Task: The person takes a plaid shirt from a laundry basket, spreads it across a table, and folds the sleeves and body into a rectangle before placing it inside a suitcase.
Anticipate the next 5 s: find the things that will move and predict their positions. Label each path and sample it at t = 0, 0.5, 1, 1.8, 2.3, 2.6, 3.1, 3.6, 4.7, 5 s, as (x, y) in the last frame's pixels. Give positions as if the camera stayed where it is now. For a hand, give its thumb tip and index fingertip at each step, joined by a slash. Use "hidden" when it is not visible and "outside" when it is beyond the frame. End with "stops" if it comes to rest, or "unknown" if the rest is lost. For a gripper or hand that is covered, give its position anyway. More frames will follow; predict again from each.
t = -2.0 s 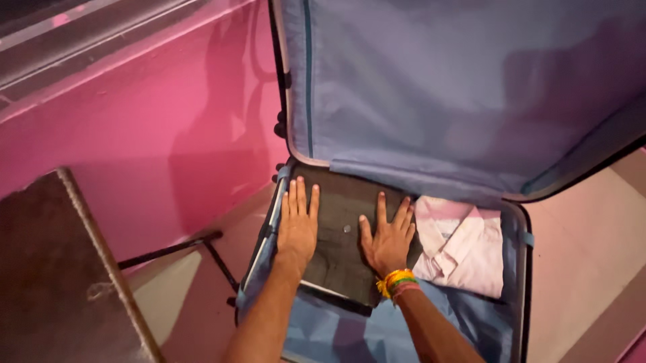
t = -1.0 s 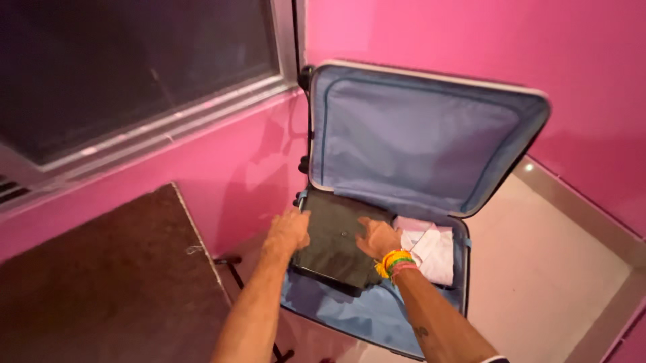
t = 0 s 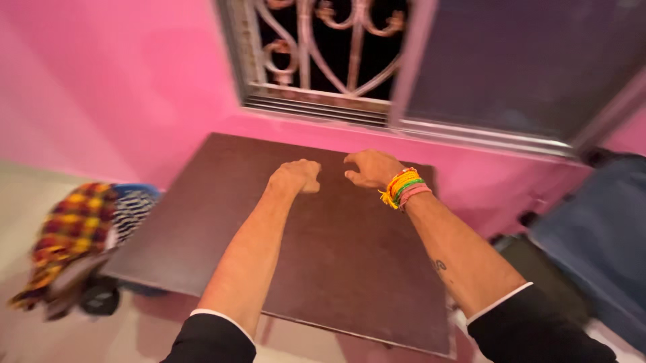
red, yellow and navy plaid shirt: (73, 227) (73, 227) (73, 227) (73, 227) (77, 216) (86, 215) (85, 213) (72, 195) (168, 134) (203, 127)
left hand: (309, 185)/(315, 174) (137, 208)/(142, 195) (50, 236)/(52, 232) (36, 244)/(31, 244) (67, 263)/(56, 259) (97, 268)/(83, 263) (72, 250)/(68, 254) (59, 167)/(60, 171) (143, 97)/(157, 98) (181, 93)/(190, 106)
right hand: (347, 175)/(348, 161) (180, 195)/(177, 181) (119, 190)/(117, 179) (85, 207)/(83, 199) (94, 237)/(93, 231) (105, 252)/(98, 252) (107, 253)/(101, 246) (68, 193)/(70, 188) (196, 58)/(185, 63) (244, 62)/(231, 60)

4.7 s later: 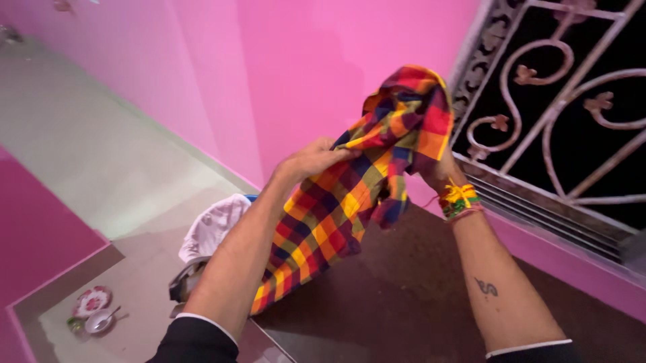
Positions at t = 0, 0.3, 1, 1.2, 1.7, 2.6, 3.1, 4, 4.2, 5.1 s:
red, yellow and navy plaid shirt: (348, 192) (389, 198) (404, 250) (405, 267) (423, 310) (422, 326) (418, 324) (425, 333) (422, 319) (419, 312)
left hand: (353, 154)/(360, 155) (389, 158)/(386, 172) (420, 193)/(412, 200) (439, 237)/(445, 222) (426, 261)/(433, 256) (492, 291)/(488, 274) (489, 321)/(485, 308) (486, 278)/(485, 275) (501, 284)/(494, 276) (469, 271)/(477, 267)
right hand: (421, 126)/(401, 126) (490, 153)/(465, 142) (489, 250)/(486, 243) (494, 263)/(493, 250) (564, 347)/(560, 329) (520, 321)/(516, 313) (527, 313)/(513, 310) (510, 331)/(502, 329) (518, 346)/(515, 350) (488, 286)/(488, 270)

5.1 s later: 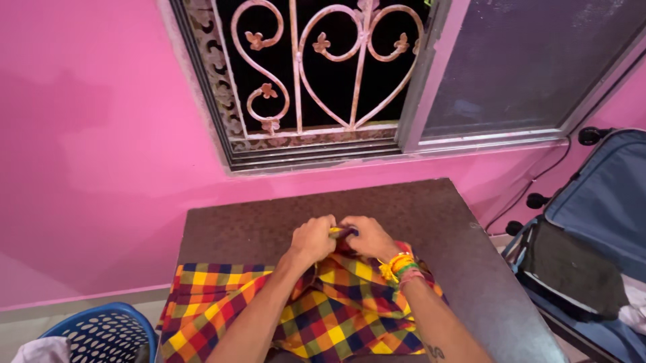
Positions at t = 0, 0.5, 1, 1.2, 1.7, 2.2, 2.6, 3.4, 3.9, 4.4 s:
red, yellow and navy plaid shirt: (318, 308) (331, 300) (337, 306) (338, 301) (336, 304) (337, 300) (336, 304) (346, 271) (342, 263) (339, 261)
left hand: (329, 241)/(333, 231) (287, 256)/(291, 249) (353, 264)/(342, 252) (339, 254)/(330, 241) (330, 215)/(327, 225) (320, 232)/(316, 227) (362, 212)/(368, 206) (357, 224)/(359, 221) (298, 245)/(296, 240) (316, 212)/(313, 207)
right hand: (350, 240)/(341, 226) (391, 248)/(383, 243) (369, 232)/(363, 235) (380, 218)/(370, 226) (377, 237)/(374, 217) (399, 196)/(388, 191) (358, 244)/(356, 236) (376, 243)/(376, 235) (400, 194)/(406, 182) (380, 241)/(402, 230)

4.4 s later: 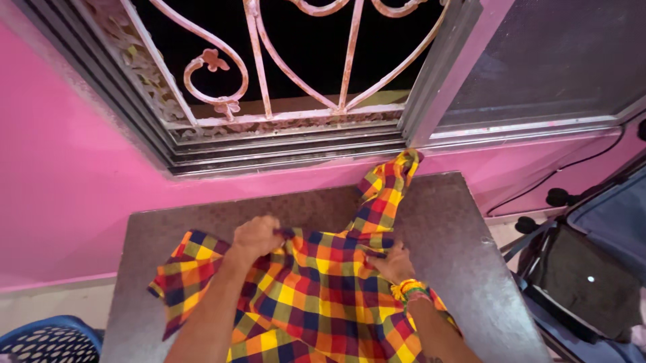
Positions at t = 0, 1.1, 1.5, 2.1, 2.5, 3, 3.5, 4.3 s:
red, yellow and navy plaid shirt: (313, 292) (315, 294) (309, 309) (282, 327) (293, 340) (306, 315) (299, 322) (319, 323)
left hand: (283, 234)/(279, 225) (236, 326)/(231, 317) (201, 354)/(208, 343) (201, 358)/(199, 339) (215, 345)/(209, 340) (200, 296)/(191, 289) (197, 348)/(208, 324) (167, 359)/(155, 347)
right hand: (369, 258)/(398, 244) (321, 327)/(330, 299) (342, 317)/(350, 311) (311, 341)/(313, 326) (304, 321)/(314, 291) (259, 347)/(273, 305) (256, 349)/(268, 307) (270, 304)/(271, 301)

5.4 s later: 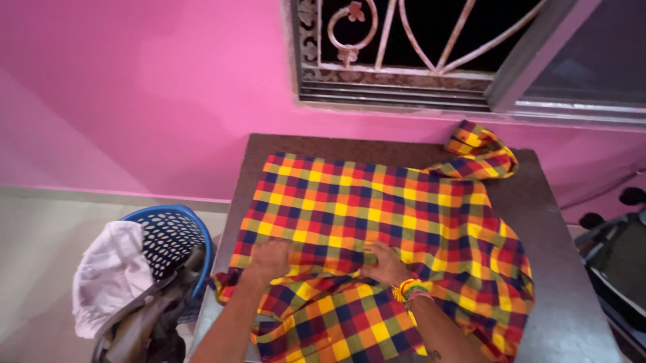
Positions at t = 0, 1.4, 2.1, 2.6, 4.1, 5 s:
red, yellow and navy plaid shirt: (378, 252) (394, 244) (388, 256) (394, 253) (397, 273) (402, 243)
left hand: (285, 257)/(287, 250) (352, 295)/(334, 231) (369, 287)/(385, 259) (387, 311)/(391, 251) (378, 321)/(365, 267) (371, 252)/(371, 224)
right hand: (360, 278)/(362, 251) (428, 317)/(422, 294) (505, 306)/(515, 307) (520, 344)/(522, 345) (429, 307)/(440, 269) (437, 259)/(447, 239)

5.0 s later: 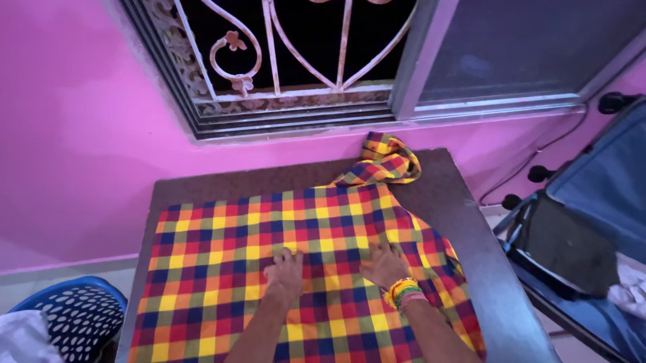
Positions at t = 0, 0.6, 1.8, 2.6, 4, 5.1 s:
red, yellow and navy plaid shirt: (308, 272) (286, 254) (286, 254) (324, 225) (307, 225) (291, 264)
left hand: (298, 282)/(294, 251) (287, 286)/(275, 265) (312, 304)/(302, 276) (307, 231)/(309, 199) (298, 214)/(295, 214) (261, 264)/(256, 250)
right hand: (364, 275)/(373, 250) (337, 260)/(346, 225) (330, 272)/(337, 228) (387, 215)/(406, 199) (314, 254)/(317, 233) (334, 245)/(333, 240)

